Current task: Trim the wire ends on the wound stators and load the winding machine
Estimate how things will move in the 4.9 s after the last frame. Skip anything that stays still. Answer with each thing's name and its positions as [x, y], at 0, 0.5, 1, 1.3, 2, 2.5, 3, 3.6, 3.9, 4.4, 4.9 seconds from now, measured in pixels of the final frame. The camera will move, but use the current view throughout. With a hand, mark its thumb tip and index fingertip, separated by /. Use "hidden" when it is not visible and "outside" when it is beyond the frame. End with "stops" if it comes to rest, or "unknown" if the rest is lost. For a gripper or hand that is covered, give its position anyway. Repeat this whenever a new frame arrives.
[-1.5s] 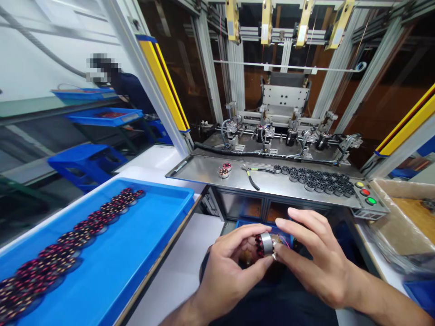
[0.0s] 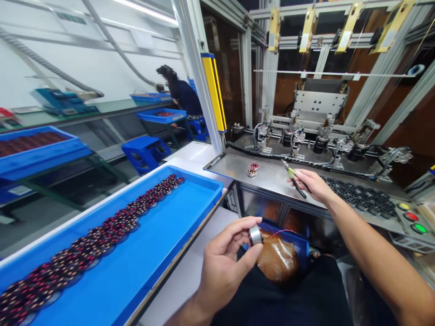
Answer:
wound stator with red and copper coils: [255, 235] [283, 236] [281, 236] [282, 237] [280, 240] [282, 244] [286, 249] [283, 244] [285, 246] [284, 243] [285, 243]
wire cutters with green and black handles: [293, 177] [315, 283] [308, 278] [308, 276] [306, 279] [306, 275] [306, 272] [312, 261] [325, 267] [325, 279] [320, 274]
left hand: [258, 244]/[255, 224] [286, 247]/[284, 225] [285, 249]/[283, 227] [286, 248]/[285, 227] [277, 245]/[285, 237] [279, 249]/[287, 240] [281, 256]/[290, 247] [282, 258]/[287, 245] [279, 256]/[287, 241] [274, 251]/[290, 244] [272, 252]/[279, 242]
right hand: [294, 173]/[288, 179] outside/[305, 270] [309, 312]/[298, 264] [310, 310]/[300, 262] [310, 305]/[300, 259] [309, 295]/[297, 259] [307, 297]/[300, 254] [313, 282]/[300, 247] [325, 290]/[314, 252] outside/[312, 271] outside/[311, 266]

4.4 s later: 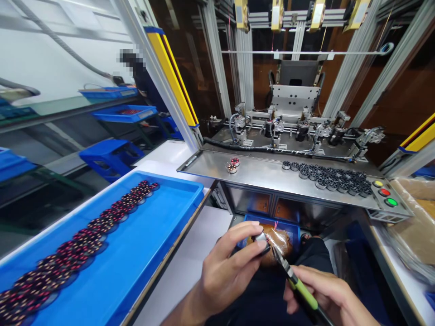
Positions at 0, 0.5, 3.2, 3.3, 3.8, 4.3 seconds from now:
wound stator with red and copper coils: [262, 243] [262, 243] [227, 245] [209, 252] [118, 239] hidden
wire cutters with green and black handles: [297, 284] [296, 280] hidden [289, 215] [263, 167] [263, 168]
left hand: [253, 252]/[265, 245] [250, 253]/[250, 247] [215, 267]/[221, 222] [207, 270]/[205, 227] [121, 230]/[115, 227] [147, 230]/[140, 225]
right hand: outside/[289, 270] [315, 325]/[289, 264] unknown

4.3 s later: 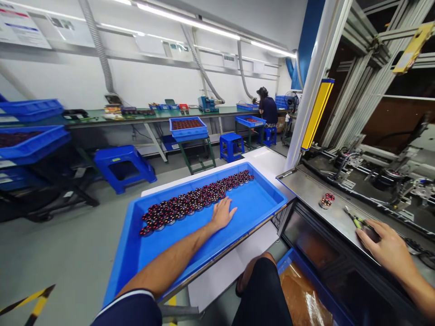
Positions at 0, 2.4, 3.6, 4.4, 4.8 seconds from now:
wound stator with copper coils: [325, 203] outside outside outside outside
left hand: [237, 208]/[235, 201] outside outside outside outside

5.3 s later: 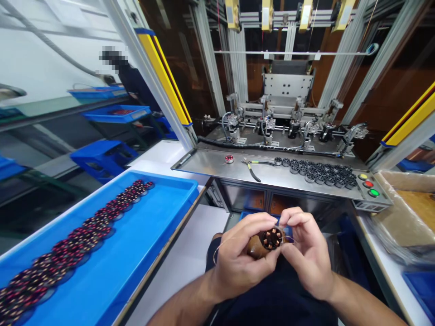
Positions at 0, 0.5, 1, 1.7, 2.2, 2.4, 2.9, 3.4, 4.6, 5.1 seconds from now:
left hand: [276, 247]/[277, 228] [276, 245]/[271, 221] [274, 253]/[274, 229] [273, 256]/[274, 228] [277, 258]/[275, 229] [280, 268]/[282, 234] [286, 270]/[279, 228] [286, 267]/[266, 222] [263, 243]/[273, 231] [281, 262]/[266, 226]
right hand: [285, 238]/[287, 232] [282, 241]/[283, 245] [287, 239]/[285, 250] [286, 245]/[283, 250] [287, 256]/[288, 242] [281, 271]/[280, 243] [294, 254]/[287, 256] [293, 236]/[286, 244] [289, 235]/[283, 241] [288, 228]/[287, 245]

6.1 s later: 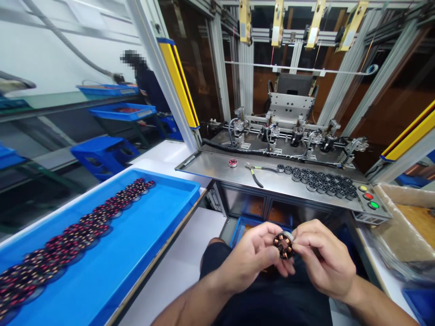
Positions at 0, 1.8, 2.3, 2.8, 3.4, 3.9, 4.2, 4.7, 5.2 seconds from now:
wound stator with copper coils: [283, 244] [300, 241] [302, 243] [312, 261] [281, 256] [283, 236] [285, 242] [287, 247] [286, 233]
right hand: [299, 244]/[294, 251] [299, 263]/[302, 248] [310, 246]/[307, 246] [322, 265]/[311, 263] [296, 243]/[297, 258] [303, 224]/[305, 241] [303, 231]/[304, 246] [301, 231]/[304, 247] [307, 229]/[309, 241]

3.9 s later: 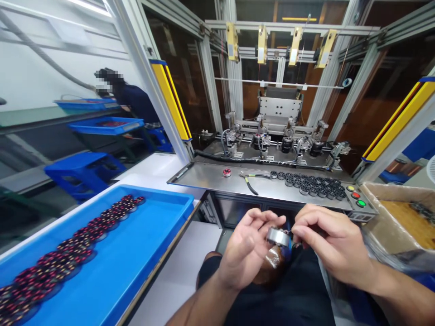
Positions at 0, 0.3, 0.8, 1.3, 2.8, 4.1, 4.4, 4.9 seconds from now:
wound stator with copper coils: [279, 238] [280, 244] [283, 248] [281, 235] [283, 240] [279, 240] [279, 244] [246, 243]
left hand: [256, 235]/[266, 219] [274, 229]/[296, 258] [264, 233]/[287, 235] [283, 258]/[282, 226] [282, 264]/[281, 227] [284, 254]/[284, 230] [278, 257]/[289, 235] [251, 256]/[251, 232]
right hand: [295, 225]/[298, 241] [296, 232]/[298, 245] [294, 232]/[298, 246] [299, 230]/[302, 241] [293, 246]/[271, 247] [298, 237]/[302, 248] [292, 248]/[294, 251] [269, 204]/[272, 204]

